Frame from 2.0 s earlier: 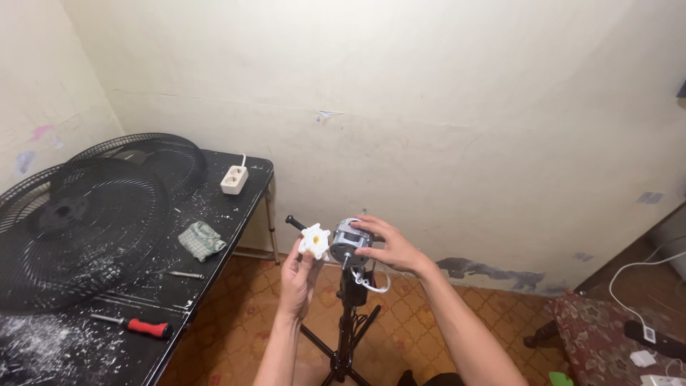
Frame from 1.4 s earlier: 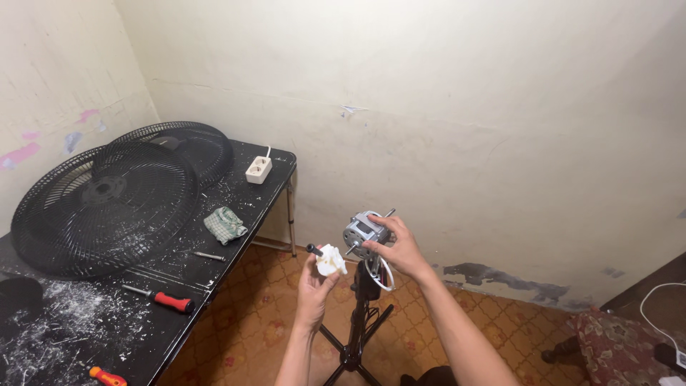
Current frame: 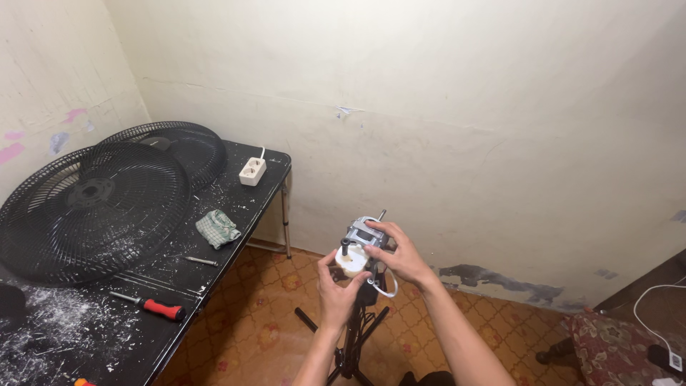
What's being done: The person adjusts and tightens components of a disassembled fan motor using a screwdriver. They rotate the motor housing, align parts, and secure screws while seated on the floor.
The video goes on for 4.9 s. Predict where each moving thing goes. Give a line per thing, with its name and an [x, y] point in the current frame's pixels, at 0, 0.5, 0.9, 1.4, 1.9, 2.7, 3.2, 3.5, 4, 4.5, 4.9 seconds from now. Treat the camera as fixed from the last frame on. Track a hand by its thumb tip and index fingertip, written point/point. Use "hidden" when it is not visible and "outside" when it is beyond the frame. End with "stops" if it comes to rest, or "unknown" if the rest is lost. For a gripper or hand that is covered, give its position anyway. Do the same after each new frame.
white plastic gearbox with black knob: [352, 258] [359, 261] [371, 264] [368, 265] [367, 266] [365, 259] [353, 261] [321, 265] [311, 262] stops
silver fan motor: [366, 236] [370, 236] [373, 235] [370, 235] [370, 235] [373, 235] [352, 234] [317, 238] [312, 234] stops
left hand: [369, 273]/[337, 251] [383, 278]/[343, 255] [380, 282]/[352, 225] [368, 278]/[337, 245] [373, 278]/[356, 254] [372, 280]/[354, 221] [365, 276]/[329, 228] [334, 279]/[295, 232] [321, 281]/[292, 219] [329, 278]/[299, 219] [326, 277]/[297, 220]
right hand: [366, 249]/[367, 225] [366, 256]/[371, 222] [375, 258]/[373, 217] [414, 247]/[415, 238] [378, 286]/[383, 266] [392, 306]/[388, 299] [345, 299]/[344, 291] [315, 302]/[311, 290] [325, 293]/[326, 305] [333, 276]/[321, 277] [340, 275]/[331, 274]

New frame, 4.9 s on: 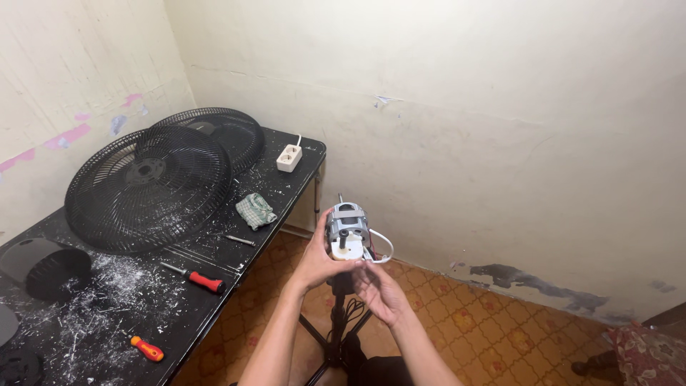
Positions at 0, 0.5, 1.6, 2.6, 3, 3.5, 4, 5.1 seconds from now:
left hand: [359, 264]/[333, 207] [368, 268]/[339, 238] [355, 275]/[339, 252] [345, 271]/[334, 248] [345, 268]/[337, 234] [351, 275]/[347, 224] stops
right hand: [371, 264]/[362, 263] [366, 265]/[358, 263] [361, 276]/[356, 266] [349, 235]/[348, 202] [351, 232]/[348, 205] [350, 245]/[345, 206] [352, 240]/[354, 204] [361, 271]/[353, 265]

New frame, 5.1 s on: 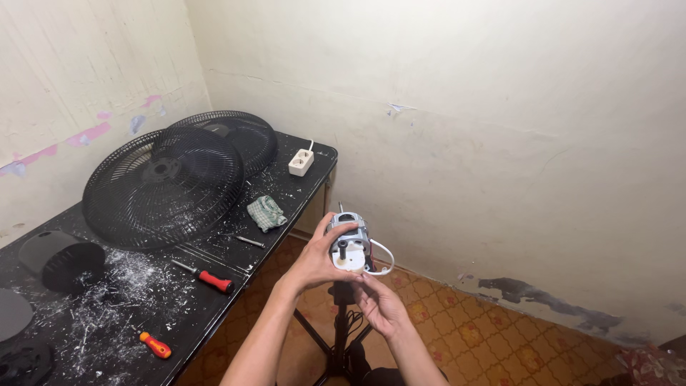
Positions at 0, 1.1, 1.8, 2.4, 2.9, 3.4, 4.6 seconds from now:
left hand: [358, 284]/[355, 225] [359, 286]/[356, 227] [357, 286]/[357, 227] [358, 286]/[356, 228] [356, 285]/[356, 228] [359, 282]/[357, 229] [353, 290]/[310, 223]
right hand: [366, 276]/[359, 270] [365, 273]/[360, 274] [368, 276]/[358, 275] [366, 278]/[359, 275] [367, 276]/[357, 279] [367, 273]/[352, 282] [360, 273]/[352, 285]

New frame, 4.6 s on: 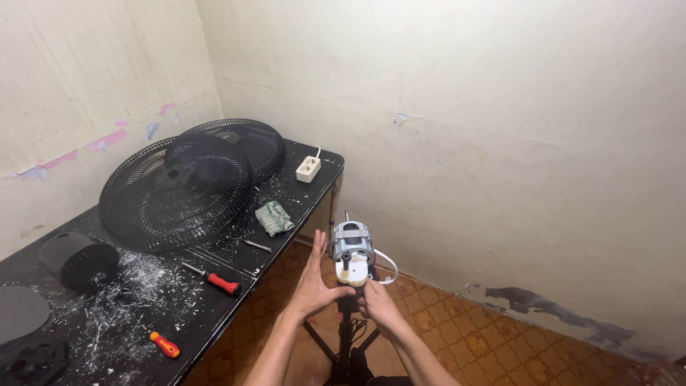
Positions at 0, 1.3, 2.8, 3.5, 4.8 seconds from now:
left hand: [356, 295]/[315, 228] [363, 279]/[352, 224] [266, 299]/[263, 296] [239, 302]/[234, 298] [259, 297]/[258, 293]
right hand: [364, 279]/[356, 291] [379, 273]/[364, 295] [357, 262]/[350, 219] [357, 266]/[354, 220] [350, 268]/[348, 223]

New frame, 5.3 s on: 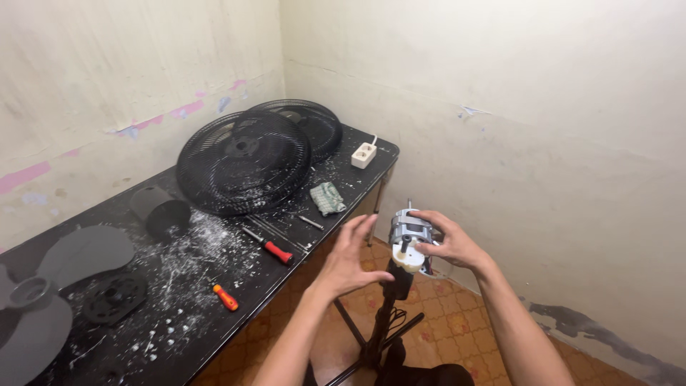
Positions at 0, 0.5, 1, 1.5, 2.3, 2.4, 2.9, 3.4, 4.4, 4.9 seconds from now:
left hand: [392, 282]/[375, 217] [412, 269]/[411, 217] [417, 269]/[419, 216] [420, 271]/[421, 217] [417, 270]/[423, 215] [416, 270]/[422, 215] [421, 276]/[426, 217] [421, 271]/[418, 212] [270, 286]/[268, 283] [139, 358]/[147, 348]
right hand: [417, 248]/[411, 214] [416, 243]/[415, 211] [453, 232]/[455, 215] [429, 262]/[412, 276] [424, 262]/[409, 283] [433, 260]/[422, 284] [416, 246]/[418, 206] [417, 248]/[423, 207] [409, 241]/[414, 204] [411, 236]/[413, 202]

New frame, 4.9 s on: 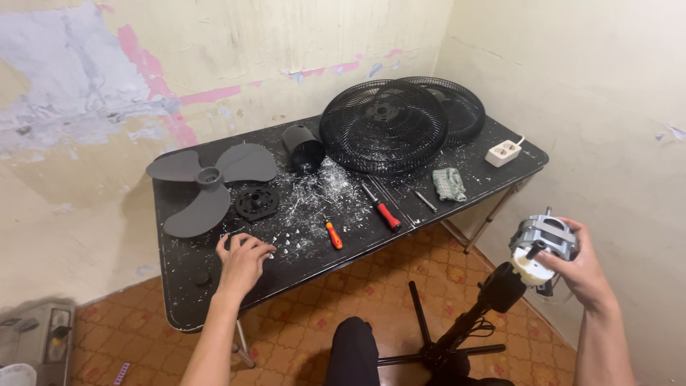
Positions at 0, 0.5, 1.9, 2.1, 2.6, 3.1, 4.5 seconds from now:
silver fan motor: [546, 237] [548, 239] [544, 236] [545, 236] [545, 240] [562, 244] [559, 242]
small silver screw: [270, 256] [277, 250] [454, 247] [505, 265] [526, 274] [540, 275] [546, 265]
left hand: [266, 255]/[273, 250] [271, 258]/[276, 251] [453, 249]/[457, 243] [503, 267]/[506, 262] [523, 279]/[525, 272] [539, 281]/[541, 273] [546, 268]/[545, 261]
right hand: [540, 255]/[557, 221] [544, 256]/[561, 222] [531, 251]/[555, 219] [530, 252]/[555, 216] [536, 269]/[562, 219] [535, 286]/[596, 226] [553, 262]/[572, 227]

